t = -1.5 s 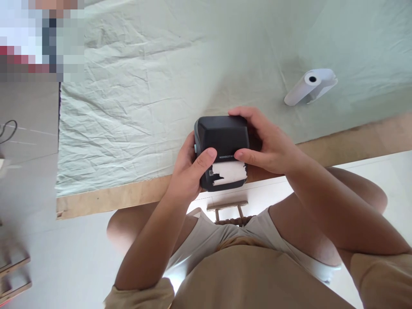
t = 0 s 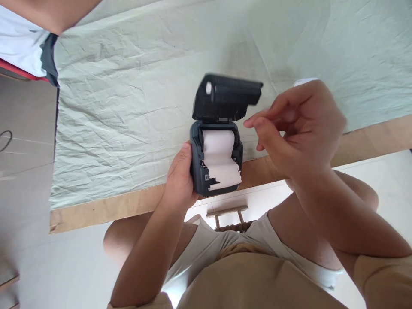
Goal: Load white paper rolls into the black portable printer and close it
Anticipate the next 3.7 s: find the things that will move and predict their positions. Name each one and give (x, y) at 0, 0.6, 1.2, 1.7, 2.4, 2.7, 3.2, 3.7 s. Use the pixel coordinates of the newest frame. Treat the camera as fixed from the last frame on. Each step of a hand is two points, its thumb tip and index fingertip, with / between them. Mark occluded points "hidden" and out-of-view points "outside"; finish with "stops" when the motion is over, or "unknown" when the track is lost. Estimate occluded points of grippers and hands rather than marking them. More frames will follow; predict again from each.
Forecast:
thin white paper roll with wide black core: (218, 144) (223, 150) (280, 108) (282, 118) (269, 121) (258, 119) stops
thick white paper roll with narrow core: (304, 83) (304, 83) (304, 83) (304, 83) (304, 83) (304, 83) (295, 95) (286, 134)
left hand: (190, 134)/(204, 146) (199, 136)/(206, 153) (189, 132)/(205, 147) (192, 131)/(204, 146) (190, 133)/(204, 145) (192, 132)/(203, 145) stops
right hand: (246, 122)/(257, 130) (230, 152)/(225, 147) (270, 112)/(270, 105) (257, 116)/(271, 124) (247, 124)/(254, 117) (249, 127)/(250, 113) (288, 100)/(284, 81) (262, 137)/(248, 118)

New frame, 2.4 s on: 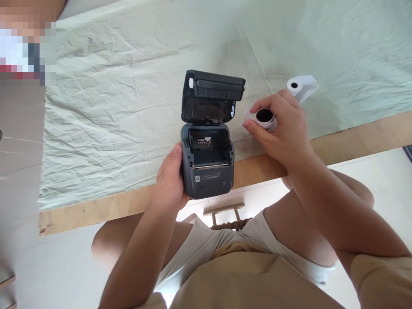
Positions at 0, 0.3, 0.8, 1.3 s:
thin white paper roll with wide black core: (261, 120) (251, 117) stops
thick white paper roll with narrow core: (292, 89) (292, 89) (287, 93) (271, 136)
right hand: (240, 123)/(247, 116) (242, 126)/(243, 111) (282, 97)/(277, 78) (252, 136)/(238, 117)

